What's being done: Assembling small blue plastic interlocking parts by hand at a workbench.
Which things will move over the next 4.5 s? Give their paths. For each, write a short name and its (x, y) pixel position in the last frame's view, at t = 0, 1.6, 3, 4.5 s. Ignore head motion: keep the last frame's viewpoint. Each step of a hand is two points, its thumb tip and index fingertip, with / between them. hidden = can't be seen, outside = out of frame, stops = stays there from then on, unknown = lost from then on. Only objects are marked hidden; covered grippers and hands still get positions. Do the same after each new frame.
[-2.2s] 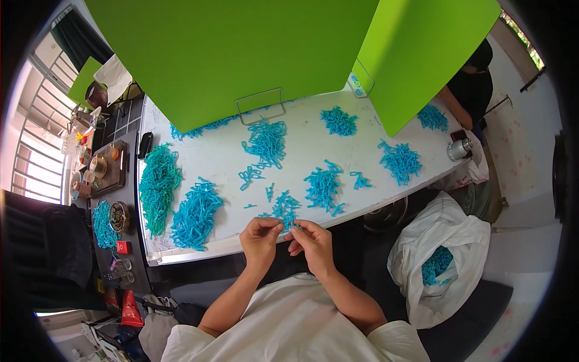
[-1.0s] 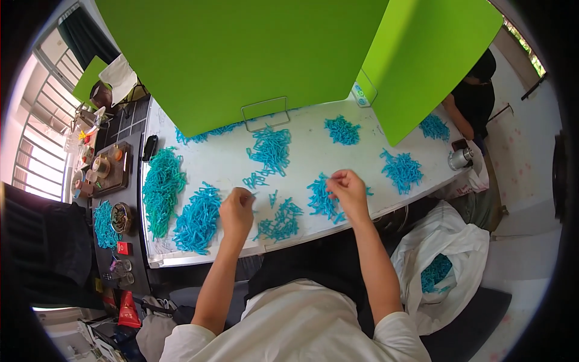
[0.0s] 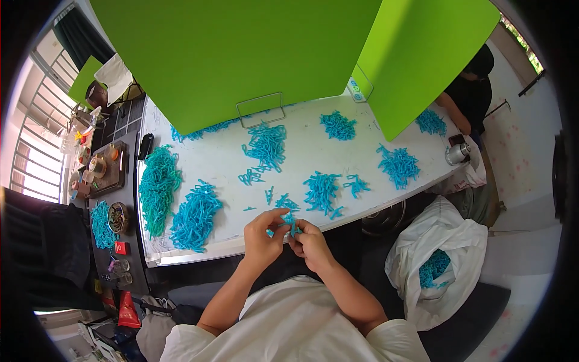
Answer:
small blue plastic clip: (337, 213) (340, 214) (293, 226) hidden
left hand: (283, 226)/(286, 220) (239, 186)/(240, 180) (283, 230)/(281, 228) (343, 189)/(328, 170)
right hand: (294, 235)/(288, 228) (344, 215)/(347, 210) (298, 227)/(295, 222) (358, 195)/(364, 188)

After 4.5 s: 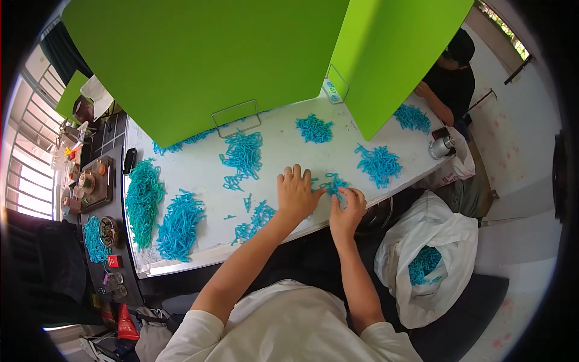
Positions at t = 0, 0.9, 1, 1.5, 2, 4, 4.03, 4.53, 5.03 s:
bunch of blue plastic clips: (303, 192) (290, 165) (290, 170) (274, 226) (275, 246) (320, 243) (322, 243) (313, 239) (289, 232)
left hand: (321, 192)/(305, 175) (298, 170)/(297, 165) (299, 175)/(297, 171) (281, 218)/(277, 214) (258, 226)/(263, 223) (305, 203)/(302, 200) (310, 199)/(307, 196) (309, 227)/(310, 220) (278, 222)/(280, 215)
right hand: (337, 198)/(342, 190) (320, 212)/(320, 209) (326, 200)/(319, 198) (283, 207)/(272, 209) (270, 227)/(262, 233) (319, 224)/(313, 222) (321, 223)/(315, 222) (326, 211)/(304, 214) (300, 206)/(279, 212)

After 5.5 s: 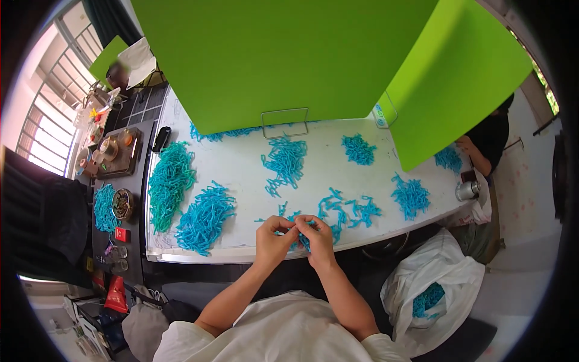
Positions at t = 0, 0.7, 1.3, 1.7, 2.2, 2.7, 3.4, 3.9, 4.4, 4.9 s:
bunch of blue plastic clips: (304, 241) (297, 227) (310, 230) (318, 230) (305, 236) (308, 240) (312, 240) (361, 245) (328, 239) (308, 240)
small blue plastic loop: hidden hidden hidden hidden (273, 191) (270, 193) (303, 216) hidden hidden hidden
left hand: (296, 229)/(293, 227) (282, 221)/(283, 221) (285, 220)/(282, 219) (285, 223)/(280, 217) (290, 227)/(285, 218) (265, 201)/(266, 196) (296, 220)/(297, 215) (353, 209)/(352, 203) (318, 226)/(312, 219) (300, 221)/(296, 219)
right hand: (300, 220)/(296, 217) (299, 210)/(298, 212) (306, 220)/(302, 212) (312, 214)/(310, 216) (299, 218)/(299, 216) (304, 221)/(303, 217) (310, 222)/(309, 217) (367, 228)/(362, 223) (332, 221)/(329, 217) (307, 219)/(303, 216)

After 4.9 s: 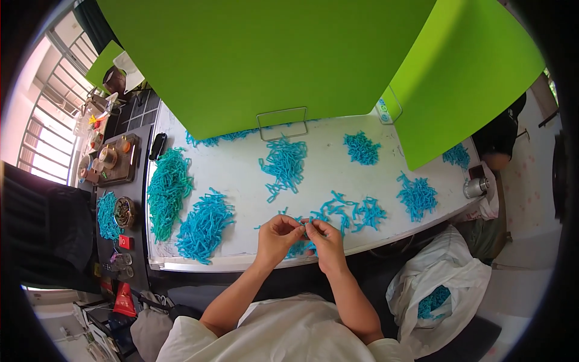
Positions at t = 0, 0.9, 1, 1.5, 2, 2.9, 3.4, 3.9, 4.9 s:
bunch of blue plastic clips: (310, 247) (322, 243) (321, 243) (325, 247) (326, 249) (336, 260) (328, 252) (307, 247) (313, 252)
left hand: (301, 227)/(298, 225) (294, 228)/(295, 223) (295, 229)/(296, 224) (298, 230)/(301, 229) (299, 231)/(301, 228) (352, 212)/(352, 207) (330, 251)/(336, 240) (297, 238)/(301, 232) (266, 200)/(264, 195)
right hand: (309, 225)/(305, 221) (317, 233)/(309, 227) (317, 233)/(310, 228) (315, 236)/(310, 230) (320, 236)/(313, 229) (340, 239)/(329, 238) (337, 226)/(321, 227) (318, 222)/(299, 225) (306, 230)/(305, 228)

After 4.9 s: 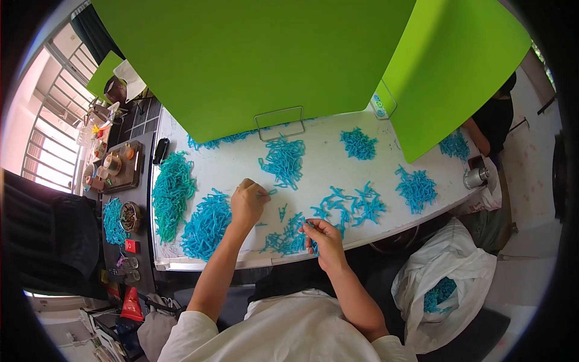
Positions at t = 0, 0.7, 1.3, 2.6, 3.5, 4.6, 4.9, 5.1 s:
bunch of blue plastic clips: (314, 247) (325, 249) hidden (329, 240) hidden hidden hidden hidden
small blue plastic loop: (271, 193) (315, 215) (330, 220) hidden hidden hidden hidden hidden
left hand: (267, 199)/(265, 194) (311, 216)/(309, 213) (326, 220)/(324, 217) (309, 228)/(310, 224) (300, 217)/(299, 214) (320, 218)/(318, 216) (325, 212)/(322, 204) (320, 220)/(319, 213)
right hand: (306, 226)/(305, 224) (326, 222)/(324, 218) (333, 226)/(332, 223) (322, 219)/(319, 213) (317, 221)/(316, 220) (329, 222)/(328, 221) (365, 203)/(365, 202) (373, 196)/(379, 196)

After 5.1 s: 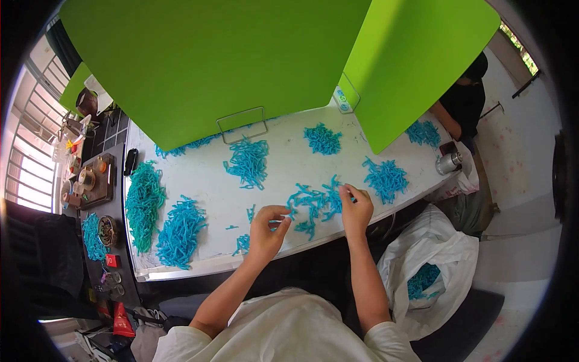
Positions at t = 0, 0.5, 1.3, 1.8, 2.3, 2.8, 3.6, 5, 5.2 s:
left hand: (288, 218)/(286, 211) (289, 238)/(291, 226) (248, 193)/(246, 188) (268, 217)/(266, 213) (272, 220)/(270, 217) (272, 210)/(270, 201) (281, 227)/(284, 224) (275, 225)/(271, 219) (263, 208)/(262, 205)
right hand: (341, 189)/(348, 189) (305, 209)/(289, 214) (281, 228)/(278, 221) (284, 221)/(282, 221) (280, 226)/(280, 226) (335, 197)/(341, 197) (291, 219)/(286, 224) (280, 229)/(280, 230) (314, 210)/(319, 209)

